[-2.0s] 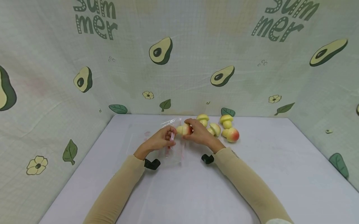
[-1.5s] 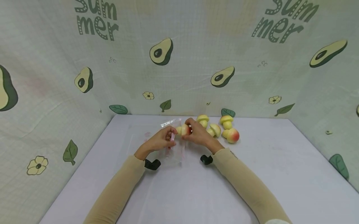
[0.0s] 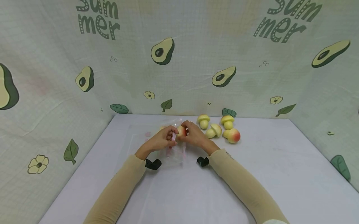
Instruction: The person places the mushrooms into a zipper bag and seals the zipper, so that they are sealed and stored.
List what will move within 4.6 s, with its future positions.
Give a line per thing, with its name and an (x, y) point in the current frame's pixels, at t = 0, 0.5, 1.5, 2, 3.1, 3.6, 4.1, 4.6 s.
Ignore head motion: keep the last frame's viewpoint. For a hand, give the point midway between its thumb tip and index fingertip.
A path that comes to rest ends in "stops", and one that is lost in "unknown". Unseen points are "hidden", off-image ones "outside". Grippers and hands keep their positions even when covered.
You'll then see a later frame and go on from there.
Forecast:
right hand: (181, 134) (180, 134) (181, 132) (181, 132) (184, 132) (192, 130) (198, 128) (201, 127)

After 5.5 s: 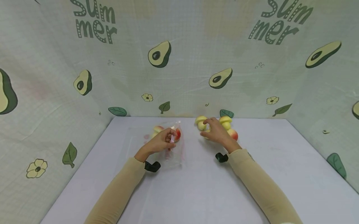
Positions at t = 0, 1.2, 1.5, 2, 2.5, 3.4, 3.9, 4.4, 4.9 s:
yellow mushroom with red cap: hidden (210, 132) (209, 133) (204, 137) (203, 137) (200, 138) (199, 138) (197, 137) (193, 136)
right hand: (204, 129) (209, 132) (208, 133) (203, 137) (203, 137) (202, 138) (201, 139) (199, 138) (195, 136)

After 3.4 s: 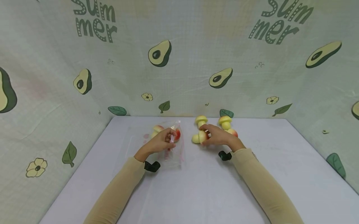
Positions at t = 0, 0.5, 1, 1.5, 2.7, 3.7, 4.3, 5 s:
yellow mushroom with red cap: (175, 134) (175, 134) (175, 134) (175, 134) (175, 134) (166, 130) (163, 131) (160, 131)
yellow mushroom with red cap: (200, 138) (199, 137) (197, 137) (193, 135) (187, 134) (181, 133) (179, 133) (177, 136)
yellow mushroom with red cap: (157, 131) (157, 131) (157, 131) (157, 131) (157, 131) (151, 132) (149, 132) (148, 132)
right hand: (202, 138) (200, 138) (199, 138) (194, 136) (188, 135) (183, 134) stops

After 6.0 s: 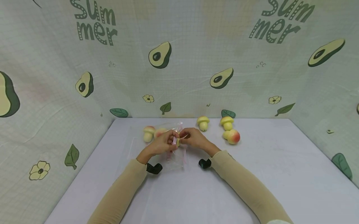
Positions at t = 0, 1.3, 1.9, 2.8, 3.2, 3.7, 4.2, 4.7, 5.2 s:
right hand: (180, 140) (180, 138) (182, 138) (192, 137) (205, 137) (218, 134) (227, 131) (232, 132) (234, 134)

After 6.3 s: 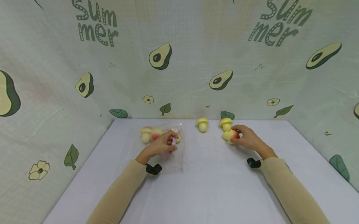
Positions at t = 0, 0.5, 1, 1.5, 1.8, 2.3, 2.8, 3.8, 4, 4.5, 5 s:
yellow mushroom with red cap: (231, 136) (229, 136) (227, 137) (223, 138) (219, 139) (212, 142) (205, 142) (190, 142) (189, 142) (185, 143) (183, 144)
right hand: (234, 135) (233, 135) (230, 136) (225, 137) (221, 139) (214, 142) (207, 142) (192, 142) (190, 142) (186, 143) (185, 143)

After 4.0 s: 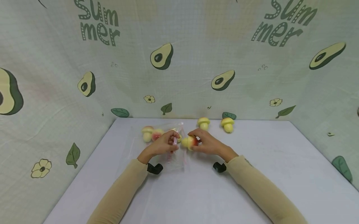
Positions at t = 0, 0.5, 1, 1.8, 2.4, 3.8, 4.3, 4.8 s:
yellow mushroom with red cap: (190, 142) (186, 143) (184, 144) (181, 145) (178, 146) (174, 147) stops
right hand: (191, 143) (187, 143) (186, 144) (184, 145) (182, 145) stops

